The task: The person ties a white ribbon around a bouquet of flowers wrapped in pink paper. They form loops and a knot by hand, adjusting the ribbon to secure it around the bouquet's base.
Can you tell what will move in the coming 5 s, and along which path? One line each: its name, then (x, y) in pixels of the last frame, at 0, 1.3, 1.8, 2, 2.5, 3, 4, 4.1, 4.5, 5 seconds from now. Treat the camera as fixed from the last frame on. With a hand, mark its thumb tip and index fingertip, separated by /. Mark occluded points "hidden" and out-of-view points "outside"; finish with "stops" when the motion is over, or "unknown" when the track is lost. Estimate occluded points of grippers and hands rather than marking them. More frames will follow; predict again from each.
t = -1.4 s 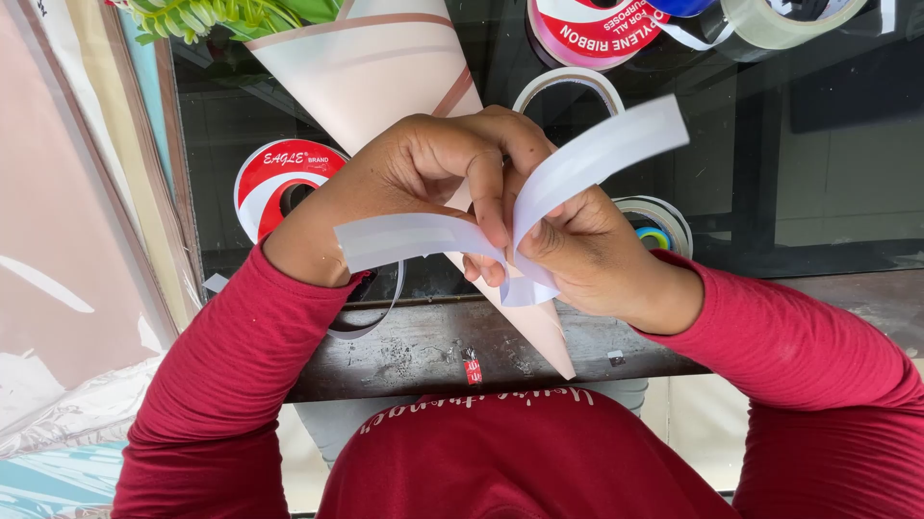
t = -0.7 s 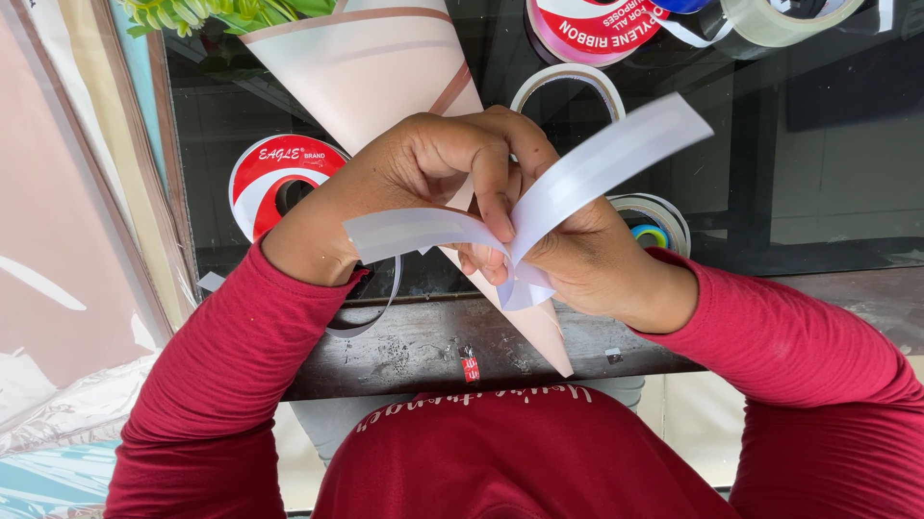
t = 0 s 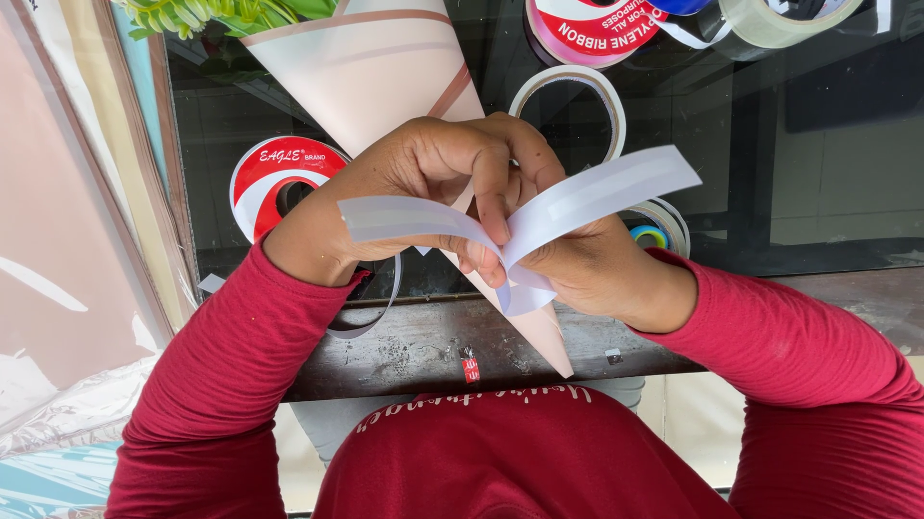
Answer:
white ribbon strip: (517, 267) (530, 202) (525, 219) (507, 235) (514, 260) (428, 293) (500, 270) (507, 232) (498, 215) (508, 203)
left hand: (496, 269)/(490, 241) (520, 194)/(553, 92) (518, 175)/(517, 172) (497, 188)/(500, 203) (435, 220)/(447, 240) (388, 187)/(367, 200) (411, 183)/(493, 0) (435, 148)/(508, 3) (474, 160)/(521, 114) (482, 181)/(525, 132)
right hand: (499, 240)/(490, 222) (537, 167)/(530, 173) (550, 170)/(527, 178) (532, 199)/(523, 194) (539, 228)/(539, 230) (547, 271)/(542, 276) (509, 231)/(492, 226) (523, 187)/(512, 188) (534, 167)/(524, 157) (527, 181)/(538, 178)

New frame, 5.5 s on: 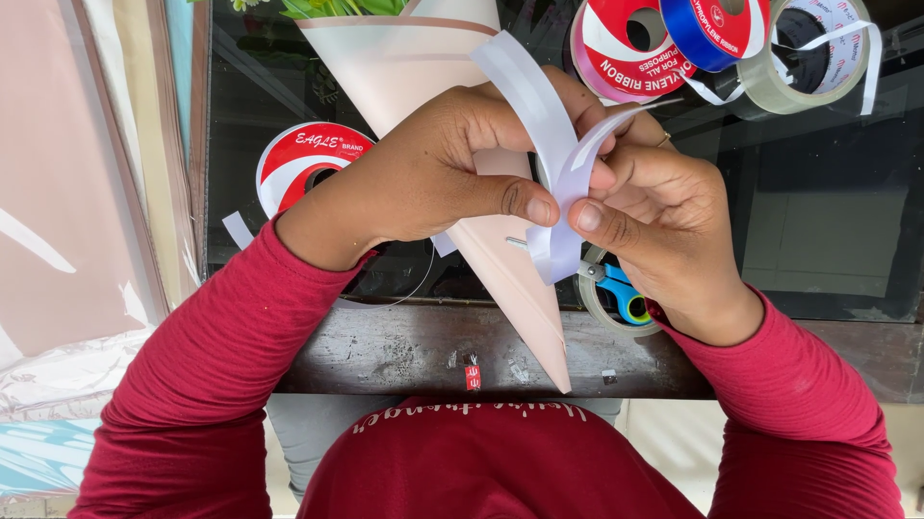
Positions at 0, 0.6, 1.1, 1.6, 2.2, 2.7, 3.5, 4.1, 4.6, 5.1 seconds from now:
white ribbon strip: (563, 216) (566, 233) (567, 220) (554, 243) (571, 216) (569, 219) (578, 238) (577, 242) (578, 242) (567, 190)
left hand: (560, 212)/(602, 186) (573, 200)/(607, 176) (560, 203)/(604, 177) (545, 188)/(593, 163) (552, 216)/(582, 192) (558, 231)/(590, 193) (568, 242)/(605, 183) (574, 228)/(612, 190) (582, 216)/(620, 178) (575, 150)/(599, 117)
right hand: (574, 214)/(582, 185) (582, 206)/(580, 192) (579, 217)/(593, 216) (590, 229)/(585, 202) (586, 218)/(594, 219) (579, 223)/(590, 227) (580, 210)/(599, 216) (586, 211)/(594, 209) (593, 202)/(588, 182) (588, 188)/(572, 182)

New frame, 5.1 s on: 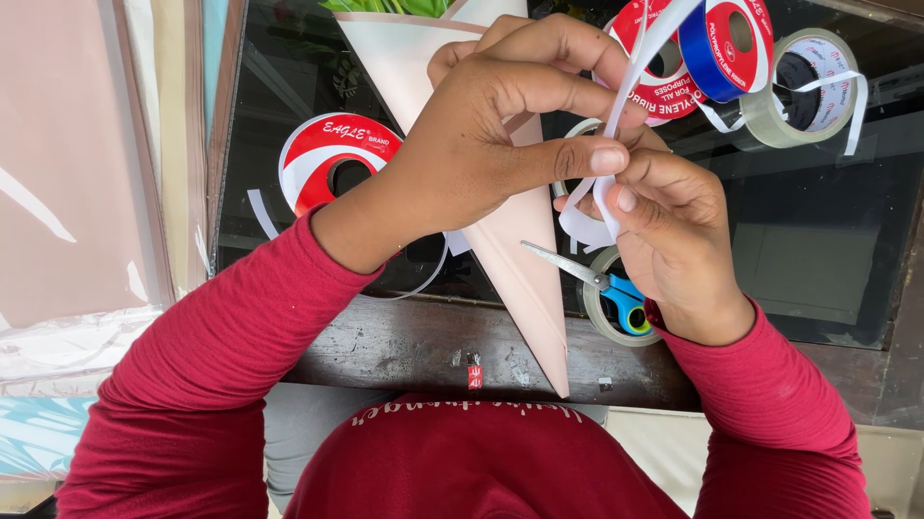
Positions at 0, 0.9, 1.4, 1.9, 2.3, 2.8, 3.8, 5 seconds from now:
white ribbon strip: (599, 195) (590, 211) (599, 227) (595, 235) (589, 241) (582, 244) (603, 225) (572, 195)
left hand: (621, 155)/(642, 127) (651, 162)/(657, 140) (667, 176)/(673, 152) (669, 183)/(665, 178) (660, 187)/(618, 205) (650, 197)/(635, 200) (643, 187)/(663, 152) (591, 270)/(638, 84)
right hand: (614, 195)/(598, 189) (621, 203)/(571, 189) (622, 222)/(585, 203) (611, 224)/(586, 224) (603, 226)/(586, 221) (584, 224)/(573, 210) (627, 205)/(599, 140) (625, 194)/(657, 190)

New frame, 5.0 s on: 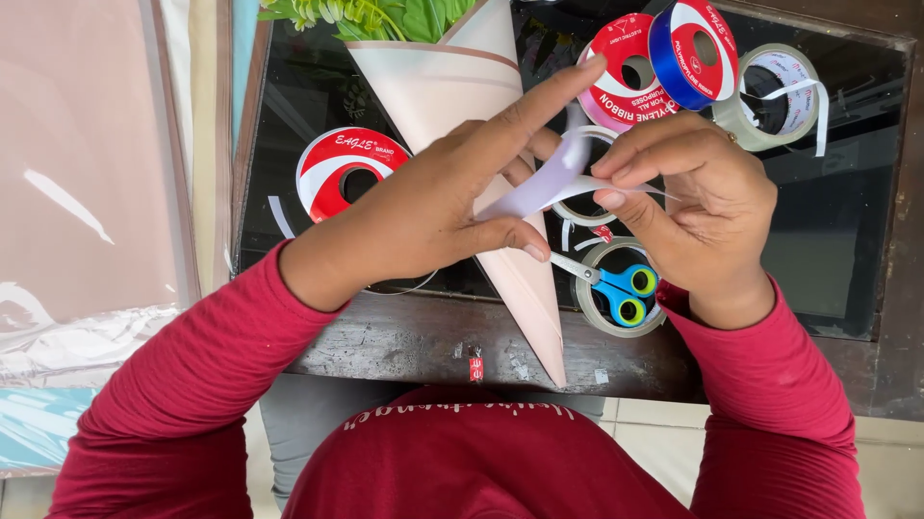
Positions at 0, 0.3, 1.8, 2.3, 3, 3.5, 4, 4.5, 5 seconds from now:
white ribbon strip: (549, 185) (550, 221) (533, 170) (494, 135) (503, 129) (501, 114) (486, 124) (473, 125) (467, 121)
left hand: (565, 243)/(594, 87) (548, 217)/(562, 193) (524, 214)/(558, 136) (539, 191)/(518, 186) (493, 149)/(531, 162) (506, 157)/(534, 176) (522, 184)/(541, 198) (531, 183)/(538, 195) (526, 175)/(532, 191)
right hand: (598, 185)/(623, 179) (592, 204)/(609, 197) (573, 209)/(570, 201) (605, 138)/(596, 156) (530, 291)/(540, 209) (539, 190)/(539, 201) (556, 176)/(544, 213) stops

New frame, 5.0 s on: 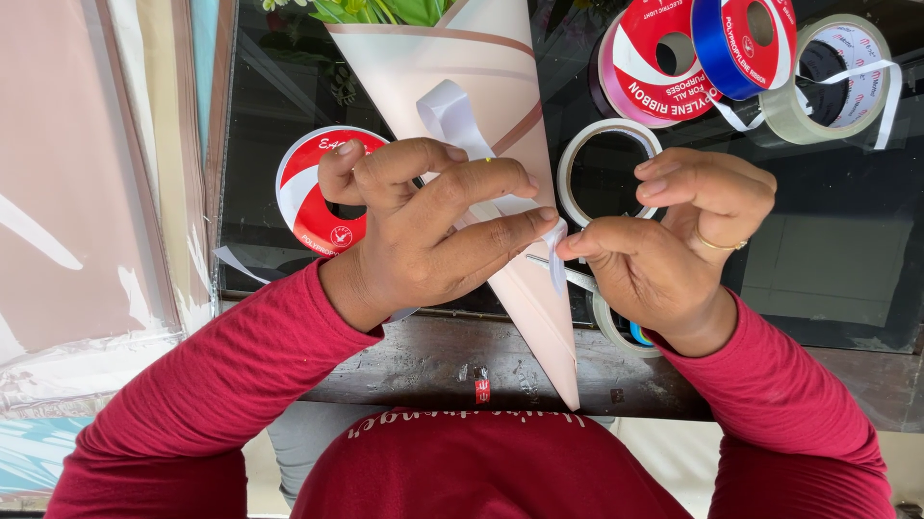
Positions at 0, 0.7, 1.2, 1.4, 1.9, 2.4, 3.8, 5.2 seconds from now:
white ribbon strip: (468, 141) (492, 175) (498, 157) (498, 172) (550, 232) (575, 251) (574, 278) (540, 184)
left hand: (539, 211)/(544, 224) (516, 189)/(543, 206) (483, 116)/(485, 115) (487, 124)/(487, 121) (544, 195)/(551, 195) (519, 171)/(548, 196) (545, 230)/(561, 243) (516, 169)/(516, 222)
right hand: (573, 203)/(566, 250) (600, 218)/(585, 244) (606, 198)/(605, 211) (565, 208)/(525, 233) (580, 219)/(569, 194) (626, 228)/(627, 216) (679, 128)/(735, 84) (658, 175)/(604, 175)

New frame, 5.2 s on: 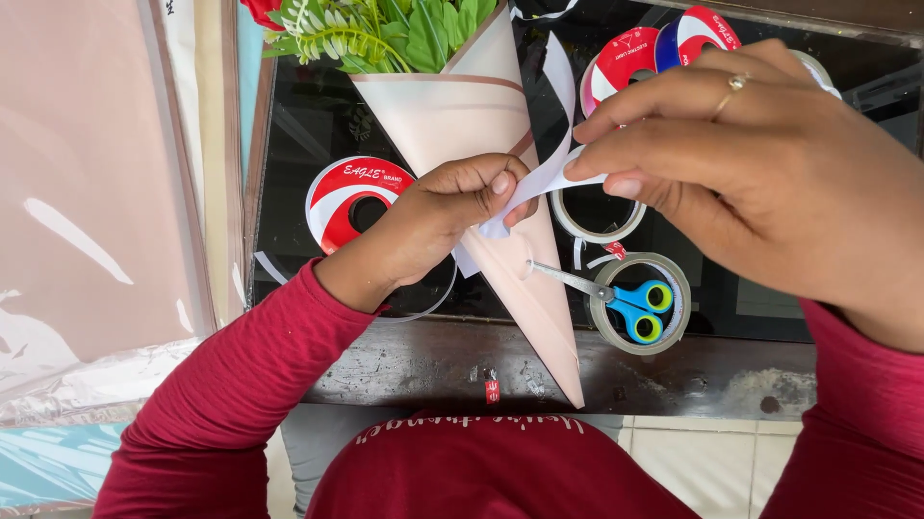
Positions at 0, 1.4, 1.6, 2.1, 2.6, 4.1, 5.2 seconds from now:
white ribbon strip: (531, 185) (526, 157) (509, 155) (500, 155) (486, 159) (533, 156) (508, 136)
left hand: (512, 174)/(514, 221) (503, 171)/(535, 191) (484, 162)/(525, 147) (472, 157)/(492, 95) (461, 166)/(478, 96) (515, 178)/(543, 162) (489, 151)/(517, 116)
right hand: (623, 170)/(581, 173) (574, 218)/(570, 159) (567, 228)/(555, 171) (535, 234)/(571, 61) (511, 207)/(486, 161) (605, 149)/(562, 176) (544, 185)/(532, 174)

